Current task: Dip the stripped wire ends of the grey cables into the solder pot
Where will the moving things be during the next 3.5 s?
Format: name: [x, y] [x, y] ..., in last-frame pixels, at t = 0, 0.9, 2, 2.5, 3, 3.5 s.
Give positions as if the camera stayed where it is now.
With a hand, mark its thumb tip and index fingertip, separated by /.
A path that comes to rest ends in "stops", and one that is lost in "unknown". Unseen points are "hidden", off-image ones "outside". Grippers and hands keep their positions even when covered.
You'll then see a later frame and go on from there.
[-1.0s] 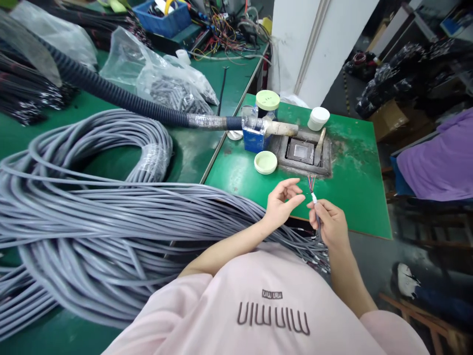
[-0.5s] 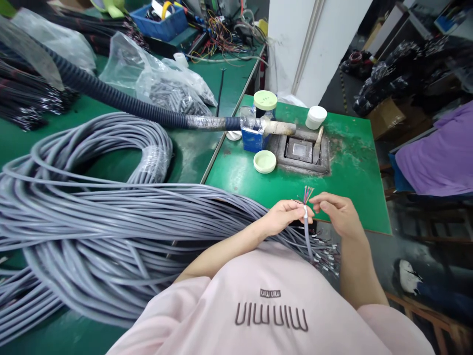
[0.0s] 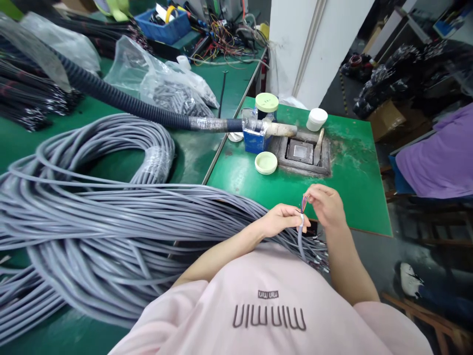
single grey cable with stripped end: [301, 228] [290, 212] [293, 145] [319, 135] [329, 136] [328, 138]
left hand: [304, 223]/[306, 227] [289, 201]/[293, 205] [268, 190]/[272, 187] stops
right hand: [308, 193]/[308, 200] [308, 209]/[302, 200] [271, 147]/[269, 149] [303, 138]/[301, 138] [317, 137]/[315, 138] [316, 139]/[313, 140]

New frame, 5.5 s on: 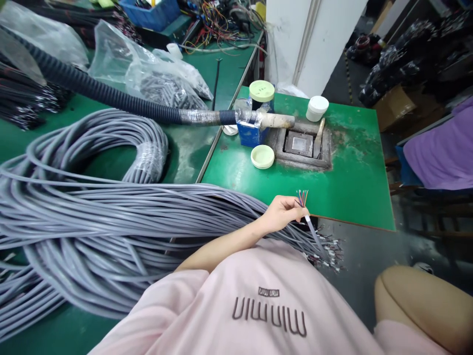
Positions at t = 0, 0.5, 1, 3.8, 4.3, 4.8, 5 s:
bundle of grey cables: [118, 210] [118, 210] [118, 210] [237, 219] [252, 240] [243, 231] [255, 232]

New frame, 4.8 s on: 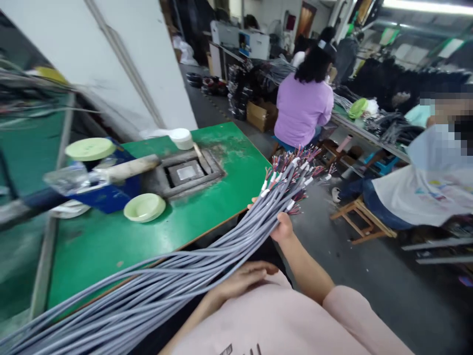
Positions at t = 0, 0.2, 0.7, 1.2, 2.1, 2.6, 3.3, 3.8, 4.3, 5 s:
bundle of grey cables: [155, 291] [178, 278] [181, 278] [181, 276] outside outside outside outside outside outside
right hand: [274, 211]/[255, 202] [269, 214]/[255, 203] [274, 235]/[260, 219] [256, 260]/[242, 222] [237, 242]/[234, 230] [235, 242]/[232, 224] [234, 246]/[230, 230] [238, 246]/[235, 226] [243, 241]/[235, 226] [237, 247]/[233, 236]

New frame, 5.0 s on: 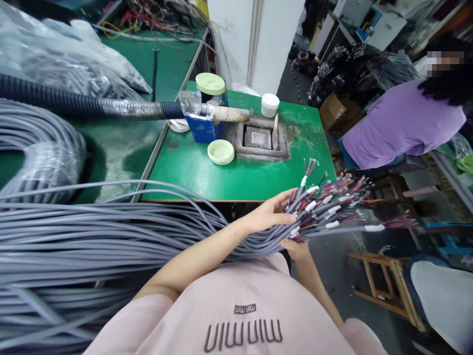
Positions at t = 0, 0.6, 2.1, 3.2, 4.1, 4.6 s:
bundle of grey cables: [96, 237] [66, 249] [53, 250] [57, 245] [78, 237] [13, 249]
left hand: [297, 220]/[303, 191] [286, 198]/[284, 181] [283, 198]/[280, 186] [286, 208]/[280, 187] [294, 220]/[288, 191] [290, 209]/[287, 190]
right hand: [278, 240]/[276, 225] [258, 227]/[264, 211] [257, 229]/[264, 217] [259, 237]/[260, 225] [261, 248]/[262, 214] [263, 242]/[260, 220]

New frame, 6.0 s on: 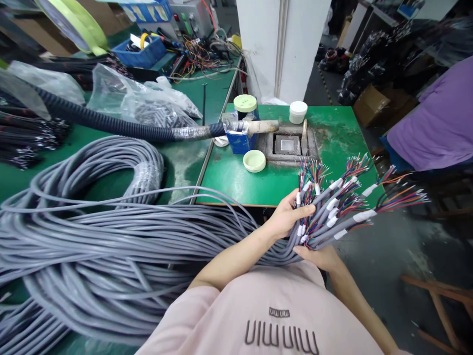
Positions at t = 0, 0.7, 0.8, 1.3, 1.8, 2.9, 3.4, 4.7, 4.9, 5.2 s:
bundle of grey cables: [122, 235] [125, 235] [128, 236] [141, 236] [144, 235] [143, 229] [139, 232] [141, 238] [141, 239] [138, 237]
left hand: [317, 210]/[314, 195] [305, 213]/[308, 199] [302, 217]/[304, 202] [307, 225]/[305, 219] [309, 224]/[305, 219] [309, 225]/[305, 222] [312, 234]/[306, 229] [338, 189]/[329, 194] [335, 187]/[329, 195] [330, 185]/[328, 192]
right hand: [295, 246]/[294, 215] [302, 242]/[301, 226] [304, 240]/[301, 225] [305, 235]/[305, 216] [304, 235]/[306, 216] [303, 239]/[305, 221] [306, 247]/[305, 230] unknown

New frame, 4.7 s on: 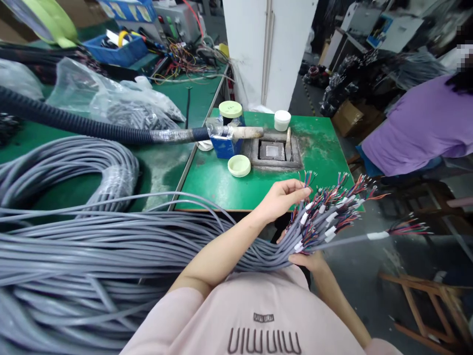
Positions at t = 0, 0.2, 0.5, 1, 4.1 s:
bundle of grey cables: [107, 247] [107, 249] [103, 247] [101, 246] [40, 260]
left hand: [314, 191]/[307, 196] [312, 189]/[307, 197] [307, 188]/[307, 194] [307, 190]/[302, 196] [51, 285]/[73, 292]

